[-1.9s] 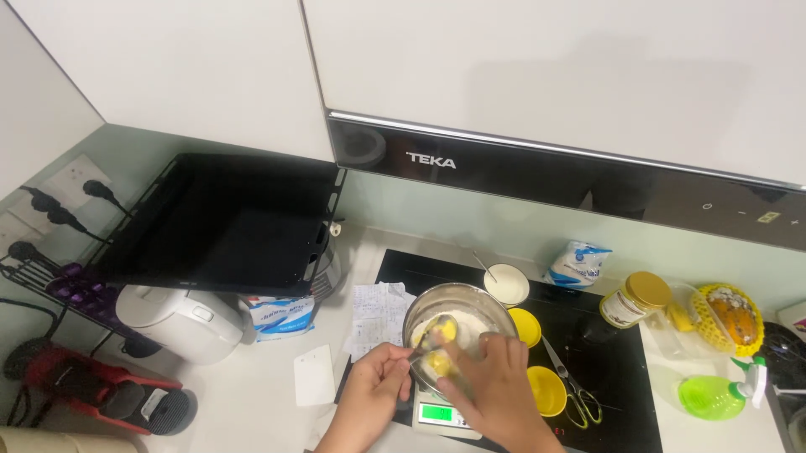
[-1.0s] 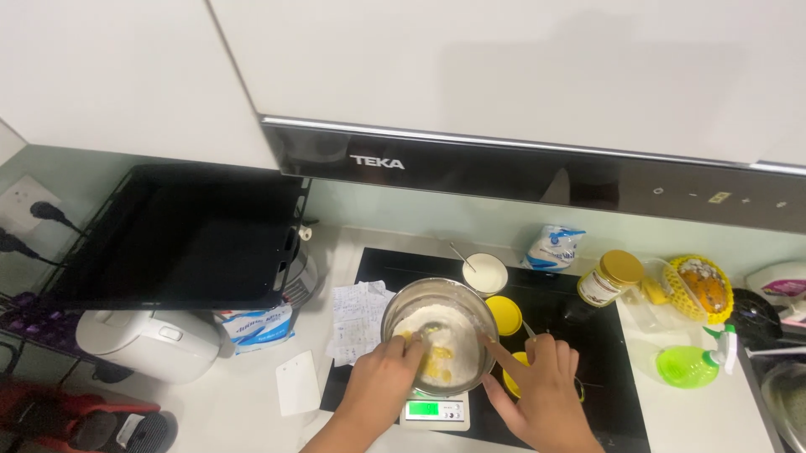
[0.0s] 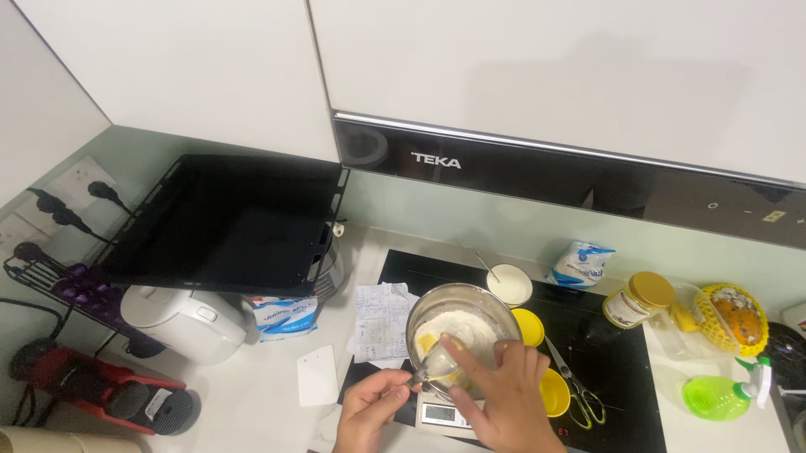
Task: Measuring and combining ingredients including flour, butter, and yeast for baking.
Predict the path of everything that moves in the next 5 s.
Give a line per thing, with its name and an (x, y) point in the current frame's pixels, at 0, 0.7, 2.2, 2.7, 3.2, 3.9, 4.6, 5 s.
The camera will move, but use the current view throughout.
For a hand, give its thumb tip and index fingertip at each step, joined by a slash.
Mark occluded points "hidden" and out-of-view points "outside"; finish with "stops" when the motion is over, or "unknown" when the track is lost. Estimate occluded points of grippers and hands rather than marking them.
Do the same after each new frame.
metal spoon: (431, 365) (434, 328) (446, 335) (422, 343) (419, 341) (450, 321) (465, 319) (465, 313)
left hand: (401, 390)/(413, 382) (416, 365)/(417, 347) (424, 362)/(425, 355) (404, 360)/(406, 354) (393, 361)/(394, 355) (429, 358)/(435, 341) (437, 356)/(449, 330) (437, 354)/(449, 326)
right hand: (451, 393)/(446, 346) (554, 352)/(500, 335) (441, 401)/(433, 342) (431, 380)/(429, 325) (445, 379)/(446, 323) (530, 388)/(495, 340) (550, 396)/(540, 342) (523, 420)/(565, 355)

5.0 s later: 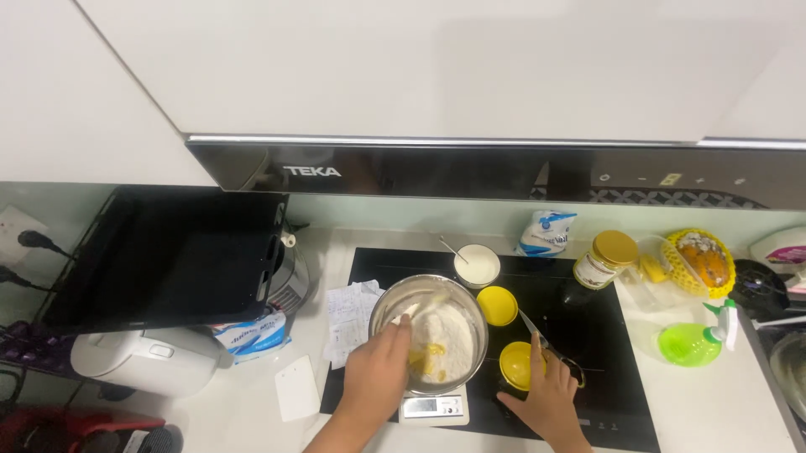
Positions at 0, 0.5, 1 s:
metal spoon: (421, 308) (518, 344) (557, 301)
small yellow tub: (520, 365) (540, 346) (573, 301)
left hand: (398, 355)/(406, 324) (488, 338)/(489, 341) (537, 387)/(525, 374)
right hand: (503, 399)/(535, 329) (519, 366)/(576, 305) (556, 314)/(603, 273)

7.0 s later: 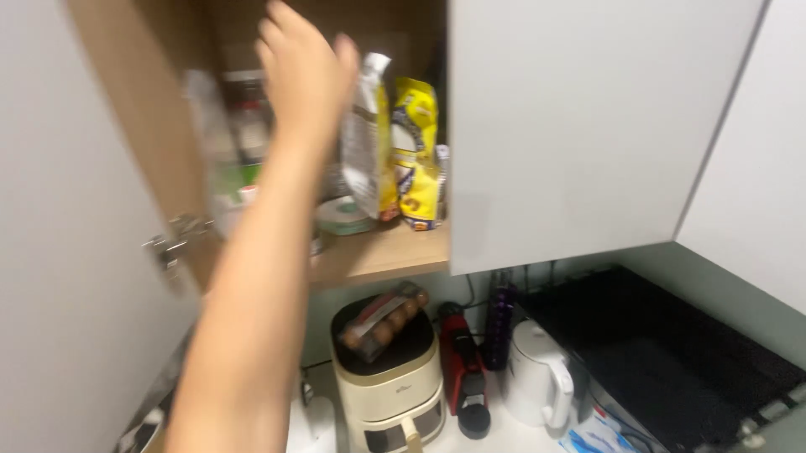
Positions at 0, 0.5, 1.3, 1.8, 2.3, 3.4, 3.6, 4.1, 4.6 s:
clear yeast jar: hidden (317, 93) outside outside outside outside outside outside outside
white jar lid: hidden (312, 47) outside outside hidden hidden hidden hidden hidden
left hand: (342, 53)/(287, 25) (320, 53)/(279, 33) outside outside outside outside outside outside outside

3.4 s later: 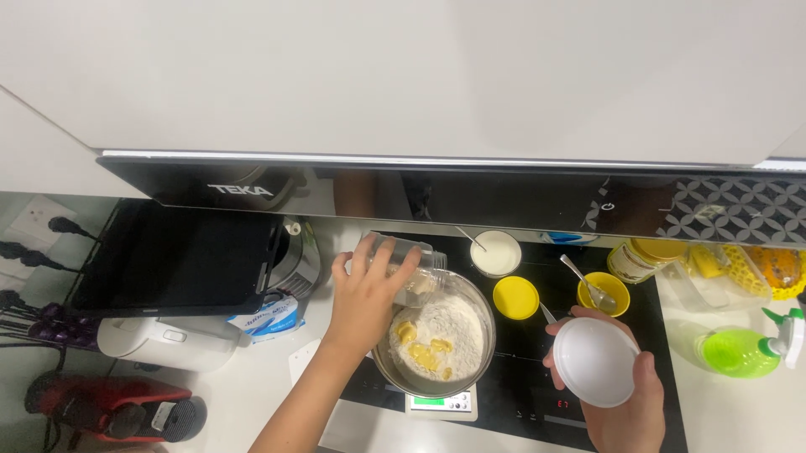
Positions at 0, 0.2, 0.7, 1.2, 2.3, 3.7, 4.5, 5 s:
white jar lid: (596, 361) (596, 362) (601, 363) (609, 368) (608, 367) (604, 365) (615, 368) (618, 370)
left hand: (378, 288)/(415, 250) (377, 288)/(414, 251) (379, 286)/(411, 249) (383, 288)/(412, 250) (388, 286)/(416, 247) (393, 285)/(423, 250) stops
right hand: (647, 344)/(581, 313) (648, 345)/(581, 314) (659, 351)/(588, 315) (672, 358)/(595, 313) (671, 357)/(592, 312) (665, 356)/(592, 313) (679, 362)/(597, 315) (683, 363)/(600, 316)

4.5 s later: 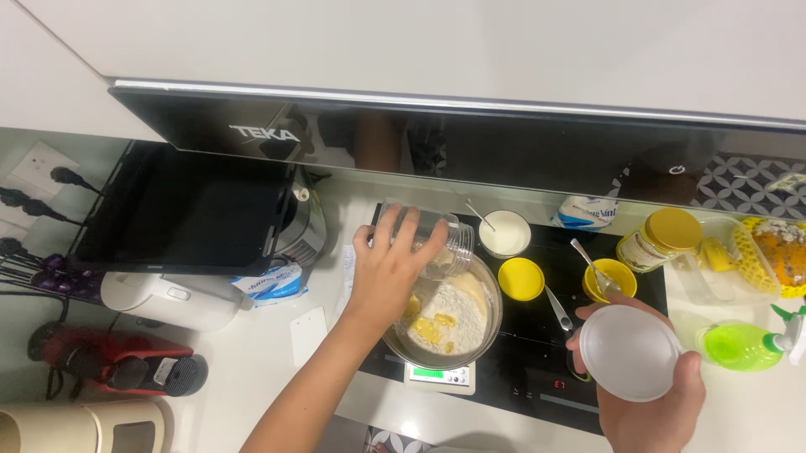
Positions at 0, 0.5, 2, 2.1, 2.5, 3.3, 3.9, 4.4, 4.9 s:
left hand: (407, 256)/(440, 224) (408, 259)/(444, 226) (412, 260)/(450, 228) (411, 262)/(451, 229) (413, 262)/(452, 230) (414, 262)/(454, 229) (421, 262)/(457, 235) (413, 266)/(459, 237) (423, 265)/(460, 237)

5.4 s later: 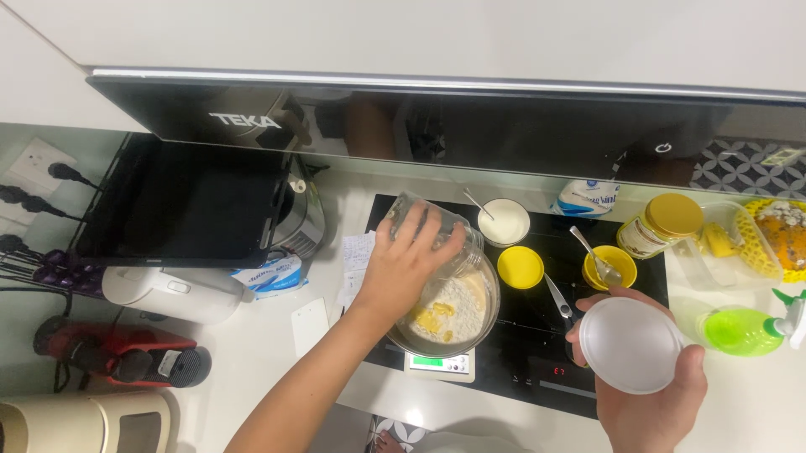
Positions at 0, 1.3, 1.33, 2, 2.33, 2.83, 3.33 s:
clear yeast jar: (432, 234) (419, 242) (419, 242) (419, 237) (425, 236) (406, 268) (381, 346)
white jar lid: (632, 345) (623, 340) (622, 340) (614, 342) (615, 338) (517, 274) (392, 291)
left hand: (420, 255)/(458, 228) (404, 266)/(443, 223) (404, 265)/(442, 223) (447, 271)/(475, 234) (450, 271)/(479, 236) (407, 302)/(418, 226) (369, 354)/(401, 296)
right hand: (704, 346)/(617, 292) (691, 339)/(609, 288) (690, 339)/(608, 289) (680, 339)/(602, 289) (681, 337)/(606, 288) (522, 268)/(510, 237) (399, 304)/(361, 278)

